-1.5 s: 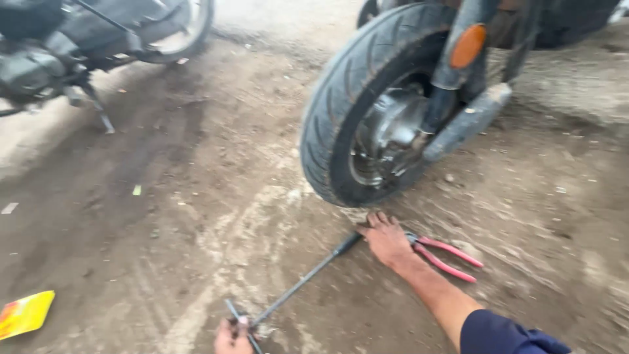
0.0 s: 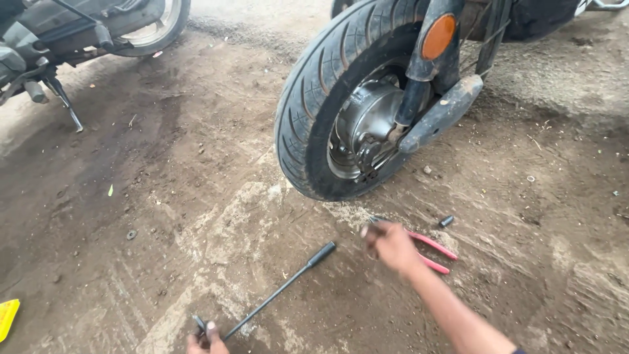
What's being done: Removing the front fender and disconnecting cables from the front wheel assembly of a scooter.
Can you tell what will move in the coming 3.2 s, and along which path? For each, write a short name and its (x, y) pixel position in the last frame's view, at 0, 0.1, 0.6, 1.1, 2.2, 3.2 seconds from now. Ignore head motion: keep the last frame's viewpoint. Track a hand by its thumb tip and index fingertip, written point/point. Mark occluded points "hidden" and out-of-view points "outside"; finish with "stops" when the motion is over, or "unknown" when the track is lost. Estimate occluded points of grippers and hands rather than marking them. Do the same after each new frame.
T-handle socket wrench: (269, 298) (269, 302) hidden hidden (327, 229) (327, 229)
right hand: (365, 234)/(363, 229) (373, 208)/(373, 198) (389, 178)/(390, 174) (397, 157)/(391, 157) (442, 142)/(437, 136) (483, 152)/(466, 159)

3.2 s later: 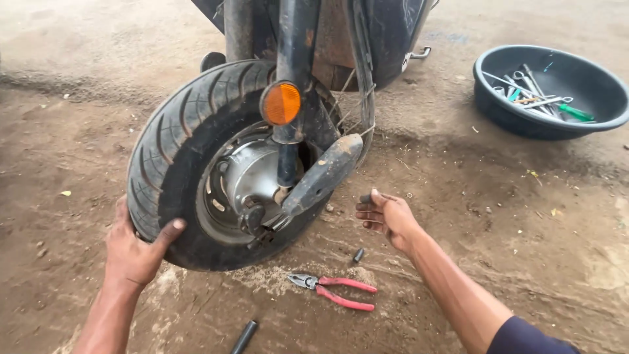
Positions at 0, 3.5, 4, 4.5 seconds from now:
long green-handled screwdriver: (555, 103) (555, 103) (584, 92) (411, 290)
scooter front wheel: (236, 172) (221, 166) stops
right hand: (374, 191)/(363, 200) (562, 95)/(580, 84) (582, 120)/(589, 117) (468, 309)/(455, 291)

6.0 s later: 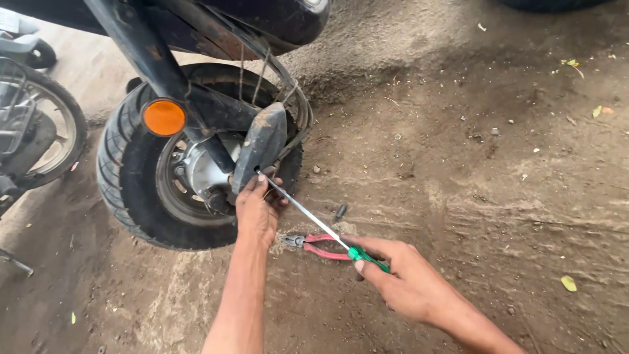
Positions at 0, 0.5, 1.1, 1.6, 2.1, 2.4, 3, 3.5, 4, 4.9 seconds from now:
long green-handled screwdriver: (329, 232) (329, 225) (327, 220) (326, 219) (325, 216) (323, 220) (326, 230) (320, 223) (318, 214) (309, 219)
left hand: (263, 177)/(271, 171) (258, 176)/(269, 175) (291, 194)/(304, 192) (290, 193)/(303, 194) (290, 194)/(304, 199) (290, 191)/(301, 194) (293, 204)/(303, 205) (313, 228)/(344, 218) (326, 230)/(343, 217) (306, 211)/(325, 208)
right hand: (359, 266)/(341, 237) (356, 250)/(335, 221) (338, 254)/(331, 235) (333, 252)/(322, 231) (331, 255)/(329, 232) (323, 243)/(337, 254) (330, 244)/(334, 263) (329, 228)/(335, 254) (321, 235)/(337, 250) (331, 258)/(326, 242)

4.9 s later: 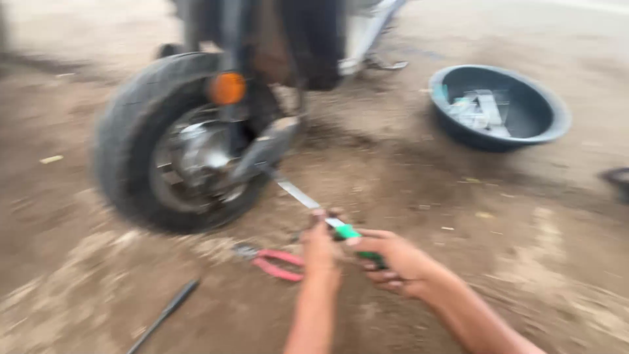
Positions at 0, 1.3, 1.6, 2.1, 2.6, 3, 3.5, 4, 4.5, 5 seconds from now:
long green-handled screwdriver: (324, 217) (350, 215) (351, 214) (350, 215) (354, 217) (351, 217) (351, 217) (355, 218) stops
left hand: (320, 211)/(336, 213) (348, 211)/(357, 210) (349, 209)/(356, 206) stops
right hand: (358, 244)/(344, 236) (393, 248)/(383, 226) (394, 255)/(386, 219) (388, 254)/(384, 224) (396, 254)/(389, 232) (395, 251)/(383, 234) (393, 256)/(390, 242) (397, 259)/(392, 236) (401, 256)/(398, 245) (400, 256)/(399, 251)

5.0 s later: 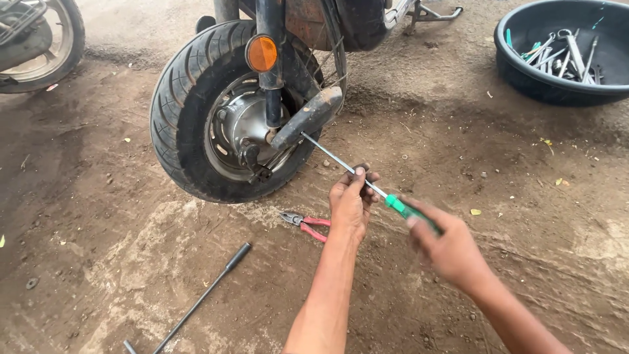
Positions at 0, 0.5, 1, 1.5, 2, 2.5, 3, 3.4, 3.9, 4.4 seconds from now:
long green-handled screwdriver: (371, 184) (368, 185) (370, 187) (371, 188) (379, 178) (377, 175) (392, 194) (465, 249) (540, 232) (587, 221)
grey plastic fork cover: (308, 118) (308, 118) (308, 118) (308, 118) (316, 116) (313, 116) (323, 139) (371, 213) (380, 231) (454, 269)
left hand: (360, 169)/(366, 168) (357, 170)/(363, 167) (353, 170)/(361, 168) (353, 171)/(359, 168) (282, 120)/(288, 130) (288, 121)/(291, 138) (296, 144)/(297, 163) (361, 219)/(357, 222) (362, 230)/(363, 236) (426, 262)/(427, 261)
right hand: (416, 219)/(417, 214) (409, 227)/(403, 203) (406, 226)/(402, 201) (416, 226)/(408, 205) (416, 229)/(414, 209) (430, 214)/(437, 195) (449, 230)/(454, 216) (524, 278)/(526, 265) unknown

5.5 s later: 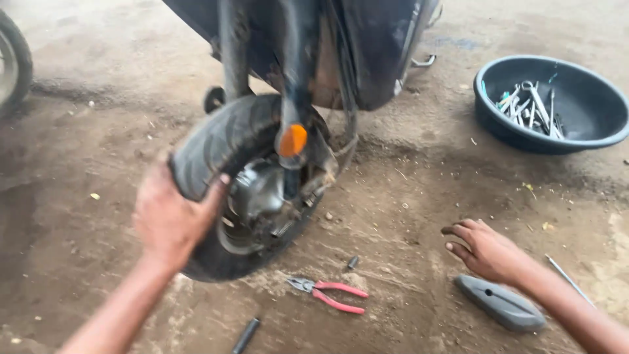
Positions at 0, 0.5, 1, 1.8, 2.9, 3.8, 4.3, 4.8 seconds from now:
scooter front wheel: (251, 189) (247, 189) (272, 191) (273, 183) (281, 175) (276, 176) (272, 180) (265, 184)
left hand: (229, 179)/(171, 159) (197, 175)/(164, 148) (216, 176)/(180, 158) (212, 173)/(177, 162) (215, 172)/(180, 163) (216, 173)/(178, 168) stops
right hand: (452, 243)/(450, 227) (377, 212)/(378, 189) (368, 182)/(362, 184) (365, 178)/(348, 183) (363, 189)/(352, 188) (339, 200)/(329, 198) (308, 233)/(303, 230) (300, 228)/(295, 230)

